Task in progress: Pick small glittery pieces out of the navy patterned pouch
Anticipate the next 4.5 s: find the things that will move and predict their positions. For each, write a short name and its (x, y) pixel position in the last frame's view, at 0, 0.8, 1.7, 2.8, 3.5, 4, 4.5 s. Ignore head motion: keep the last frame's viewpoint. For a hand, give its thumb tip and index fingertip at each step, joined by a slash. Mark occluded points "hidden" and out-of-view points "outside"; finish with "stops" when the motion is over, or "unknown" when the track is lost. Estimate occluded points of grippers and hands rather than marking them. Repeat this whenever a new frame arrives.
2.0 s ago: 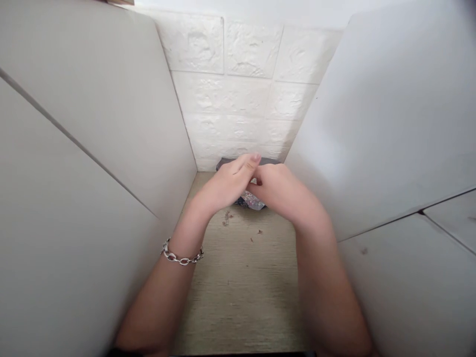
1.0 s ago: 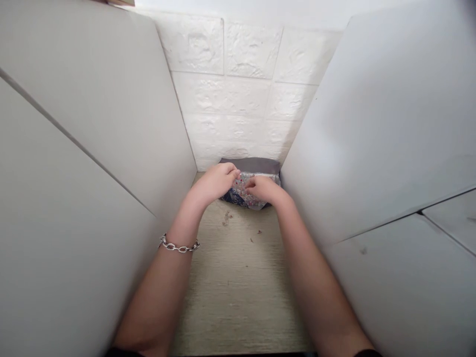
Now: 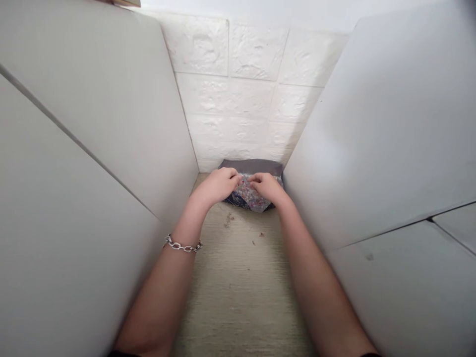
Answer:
right hand: (253, 184)/(247, 183) (257, 191)/(253, 187) (247, 197)/(250, 195) (277, 144)/(273, 148) (261, 155)/(260, 152) (301, 80)/(286, 66) (333, 92)/(280, 128)

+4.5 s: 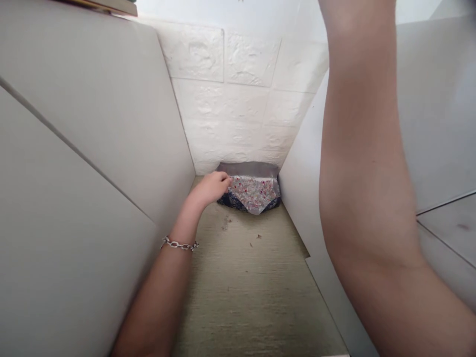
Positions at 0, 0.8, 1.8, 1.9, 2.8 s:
left hand: (232, 180)/(228, 190) (232, 178)/(229, 187) (232, 178)/(229, 188) (233, 179)/(229, 188) (249, 204)/(251, 209)
right hand: (324, 99)/(275, 132) (247, 183)/(240, 184) (245, 195)/(240, 193) (246, 193)/(242, 193) (248, 179)/(245, 180)

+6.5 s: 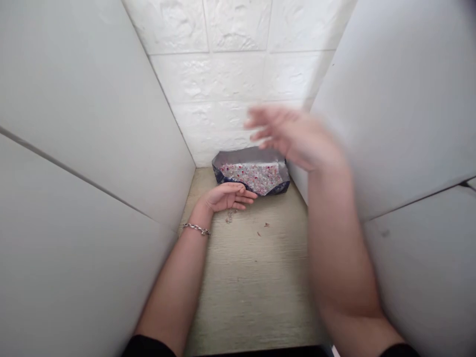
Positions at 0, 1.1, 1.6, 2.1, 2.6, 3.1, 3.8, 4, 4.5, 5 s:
left hand: (241, 189)/(241, 194) (240, 183)/(241, 187) (241, 180)/(241, 185) (240, 179)/(241, 184) (240, 179)/(241, 183) (240, 172)/(239, 176) (243, 166)/(244, 173) (243, 166)/(244, 173) (240, 167)/(240, 174) (239, 167)/(237, 174)
right hand: (270, 120)/(258, 122) (260, 156)/(260, 155) (258, 160)/(256, 162) (257, 164)/(256, 164) (258, 158)/(255, 157) (257, 149)/(254, 154) (247, 159)/(243, 158) (246, 160)/(243, 159) (244, 162)/(238, 163) (245, 162)/(238, 163)

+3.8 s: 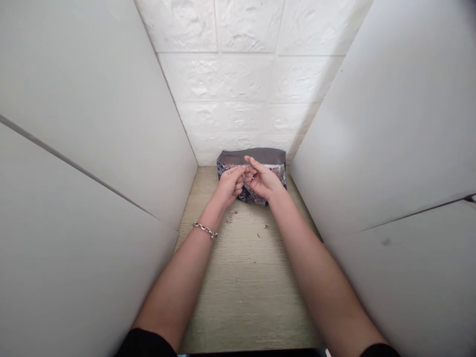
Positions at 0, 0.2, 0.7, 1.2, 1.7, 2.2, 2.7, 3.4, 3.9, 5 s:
right hand: (250, 161)/(246, 159) (249, 161)/(246, 160) (247, 163)/(242, 163) stops

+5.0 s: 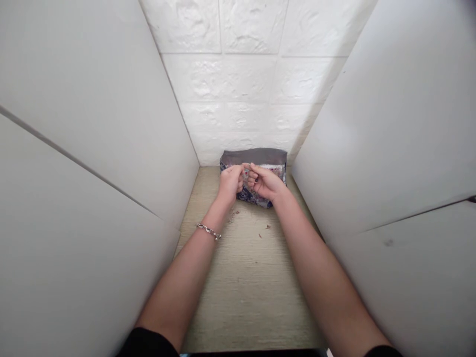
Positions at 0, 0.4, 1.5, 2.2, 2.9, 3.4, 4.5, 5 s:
left hand: (245, 168)/(241, 174) (245, 168)/(242, 174) (246, 166)/(245, 173) (248, 166)/(253, 173) (250, 168)/(250, 172) (248, 169)/(247, 174) (250, 170)/(251, 177) (250, 171)/(251, 176)
right hand: (250, 165)/(244, 166) (250, 165)/(245, 167) (248, 167)/(247, 171) (252, 167)/(252, 176) (256, 162)/(249, 154) (264, 158)/(265, 163) (252, 162)/(245, 166) (251, 162)/(243, 166)

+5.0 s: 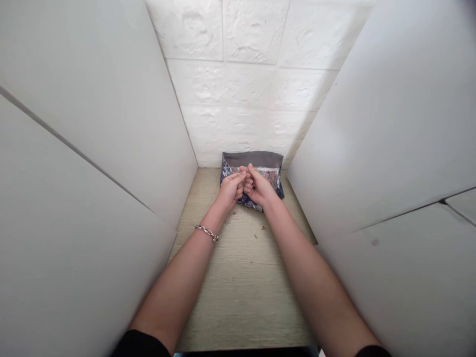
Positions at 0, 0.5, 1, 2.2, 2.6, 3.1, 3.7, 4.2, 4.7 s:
right hand: (249, 165)/(241, 169) (249, 164)/(241, 168) (248, 165)/(240, 168) (246, 168)/(246, 177) (245, 170)/(254, 181) (246, 171)/(244, 173) (248, 171)/(249, 176) stops

